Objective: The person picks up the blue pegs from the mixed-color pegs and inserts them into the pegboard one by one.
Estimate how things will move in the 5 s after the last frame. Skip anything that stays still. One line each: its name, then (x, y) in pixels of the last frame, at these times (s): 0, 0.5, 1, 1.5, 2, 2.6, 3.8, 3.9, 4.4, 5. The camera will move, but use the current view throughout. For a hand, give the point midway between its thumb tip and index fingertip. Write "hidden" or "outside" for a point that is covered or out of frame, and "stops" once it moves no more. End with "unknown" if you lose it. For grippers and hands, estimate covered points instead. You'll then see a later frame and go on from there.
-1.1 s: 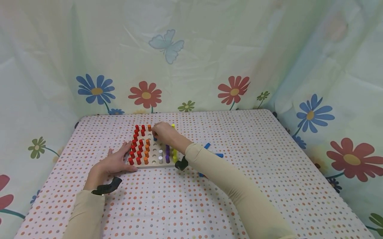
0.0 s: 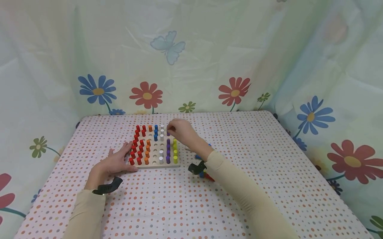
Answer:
right hand: (176, 131) (211, 131) (218, 137) (216, 143) (215, 148) (213, 147) (210, 148) stops

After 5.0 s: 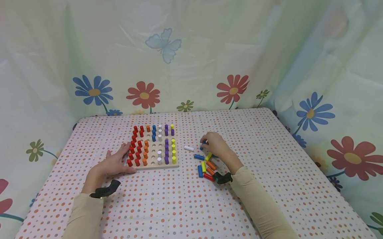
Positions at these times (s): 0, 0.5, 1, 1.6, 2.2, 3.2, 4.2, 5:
blue peg: (203, 145) (202, 145) (202, 146) (199, 143) (168, 136) (154, 144) stops
right hand: (209, 145) (209, 144) (209, 144) (207, 143) (177, 136) (160, 143) (159, 143) (204, 140)

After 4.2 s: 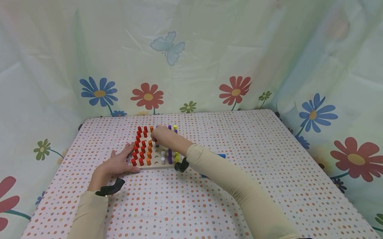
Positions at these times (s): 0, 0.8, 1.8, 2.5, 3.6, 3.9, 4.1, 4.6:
blue peg: (202, 157) (202, 157) (200, 155) (197, 151) (195, 150) (192, 150) (186, 143) (157, 144)
right hand: (163, 143) (207, 140) (206, 158) (202, 154) (201, 153) (200, 148) (194, 143) (166, 144)

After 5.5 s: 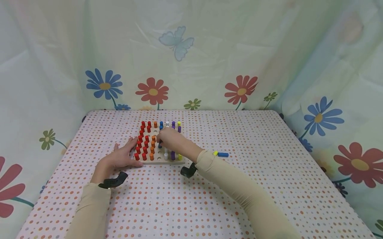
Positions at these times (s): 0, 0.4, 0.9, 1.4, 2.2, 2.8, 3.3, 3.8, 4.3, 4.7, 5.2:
blue peg: (205, 169) (205, 169) (205, 169) (205, 169) (205, 169) (204, 167) (203, 163) (200, 156) (198, 149) (186, 142) (166, 146)
right hand: (167, 144) (167, 144) (166, 144) (166, 143) (203, 146) (208, 169) (207, 165) (204, 160) (203, 153) (194, 144) (174, 145)

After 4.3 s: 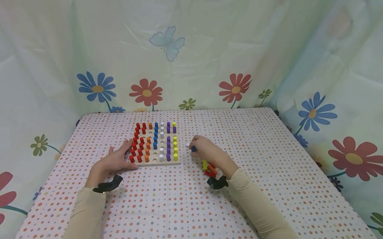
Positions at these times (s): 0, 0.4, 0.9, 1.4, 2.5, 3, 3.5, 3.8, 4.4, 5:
blue peg: (193, 149) (181, 143) (161, 147) (155, 151) stops
right hand: (198, 152) (189, 144) (169, 146) (161, 150) (161, 152) (163, 149) (210, 134) (226, 143) (226, 155) (226, 154)

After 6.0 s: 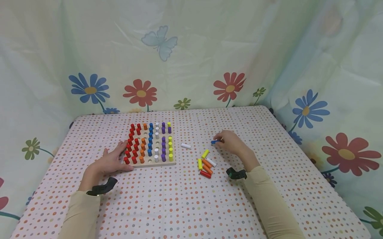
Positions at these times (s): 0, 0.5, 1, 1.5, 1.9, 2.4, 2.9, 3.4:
blue peg: (215, 141) (208, 136) (160, 151) (149, 158) stops
right hand: (223, 142) (216, 137) (170, 151) (156, 159) stops

